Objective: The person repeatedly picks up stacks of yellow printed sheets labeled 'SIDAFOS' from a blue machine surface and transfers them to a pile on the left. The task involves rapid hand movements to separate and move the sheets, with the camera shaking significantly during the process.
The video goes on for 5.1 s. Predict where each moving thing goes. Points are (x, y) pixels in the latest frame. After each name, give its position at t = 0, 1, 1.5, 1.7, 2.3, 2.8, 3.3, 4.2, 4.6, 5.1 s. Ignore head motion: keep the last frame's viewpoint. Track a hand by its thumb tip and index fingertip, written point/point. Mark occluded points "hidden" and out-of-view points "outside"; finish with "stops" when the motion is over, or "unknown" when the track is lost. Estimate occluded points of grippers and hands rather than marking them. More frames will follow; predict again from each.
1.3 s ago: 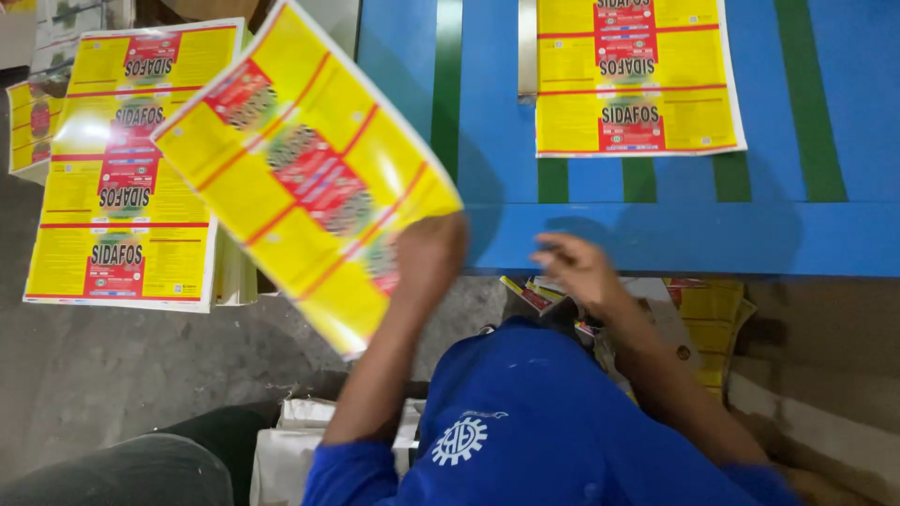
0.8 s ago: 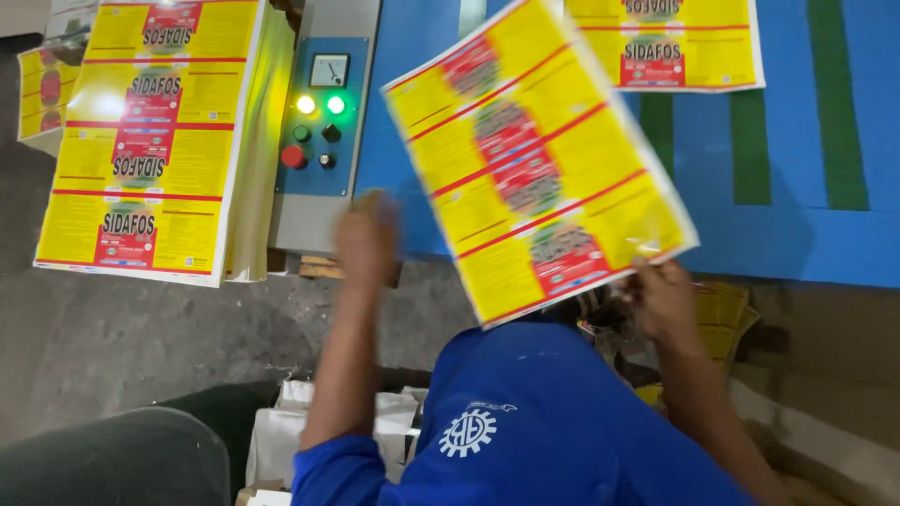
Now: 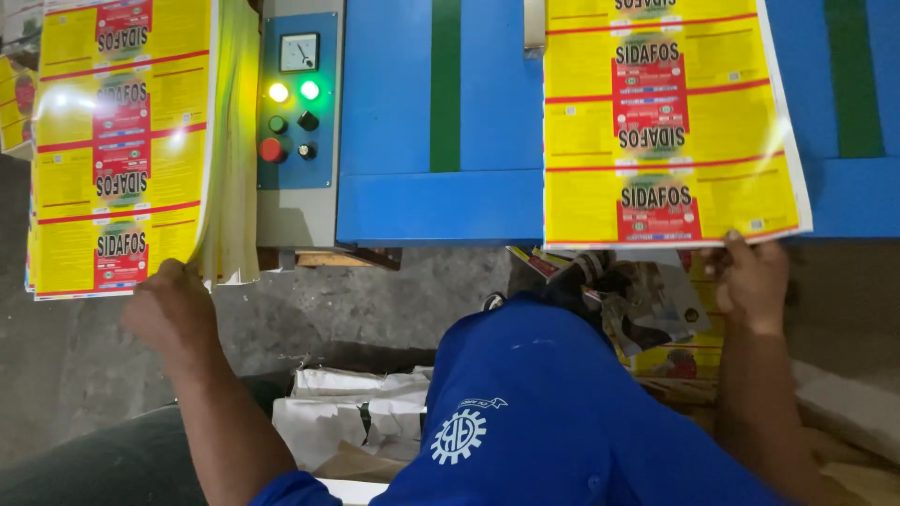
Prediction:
yellow SIDAFOS printed sheet: (652, 98) outside outside outside hidden hidden hidden hidden hidden hidden
yellow SIDAFOS printed sheet: (122, 141) (335, 184) (585, 118) (643, 127) (649, 60) (532, 25) stops
yellow SIDAFOS printed sheet: hidden (83, 139) (83, 139) (83, 139) (129, 133) (187, 147) (423, 146) (654, 112) (646, 54) outside
yellow SIDAFOS printed sheet: hidden hidden hidden hidden hidden outside outside (67, 145) (50, 166) (111, 220)
left hand: (190, 267)/(182, 285) (527, 217)/(504, 218) (211, 257)/(139, 267) (193, 268)/(192, 270) (207, 256)/(201, 273) (333, 234)/(330, 235) (432, 200)/(427, 182) (183, 252)/(175, 276) (185, 262)/(185, 277) (382, 229)/(378, 238)
right hand: (730, 231)/(726, 227) (519, 229)/(515, 223) (718, 237)/(712, 255) (781, 255)/(763, 241) (741, 186)/(736, 185) (621, 195)/(620, 180) (562, 214)/(554, 209) (734, 257)/(732, 248) (722, 174)/(718, 169) (528, 234)/(522, 217)

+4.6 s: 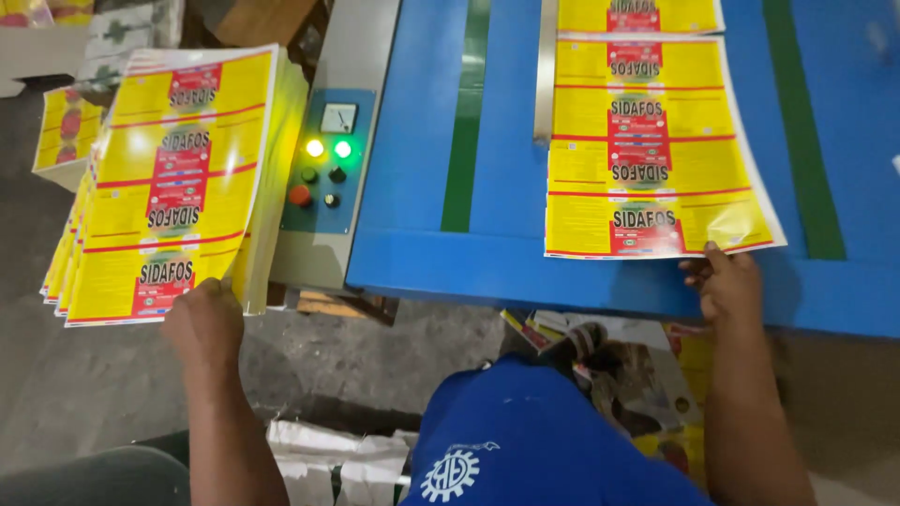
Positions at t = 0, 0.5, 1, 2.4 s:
yellow SIDAFOS printed sheet: (641, 141) (607, 93) (607, 93) hidden
yellow SIDAFOS printed sheet: (180, 177) (231, 218) (394, 193) (627, 111)
yellow SIDAFOS printed sheet: hidden (46, 192) (46, 192) (205, 148)
left hand: (224, 283)/(219, 297) (408, 266)/(403, 275) (455, 256)/(435, 232) (220, 280)/(213, 303)
right hand: (710, 244)/(706, 240) (537, 283)/(531, 269) (530, 267)/(523, 261) (717, 220)/(708, 218)

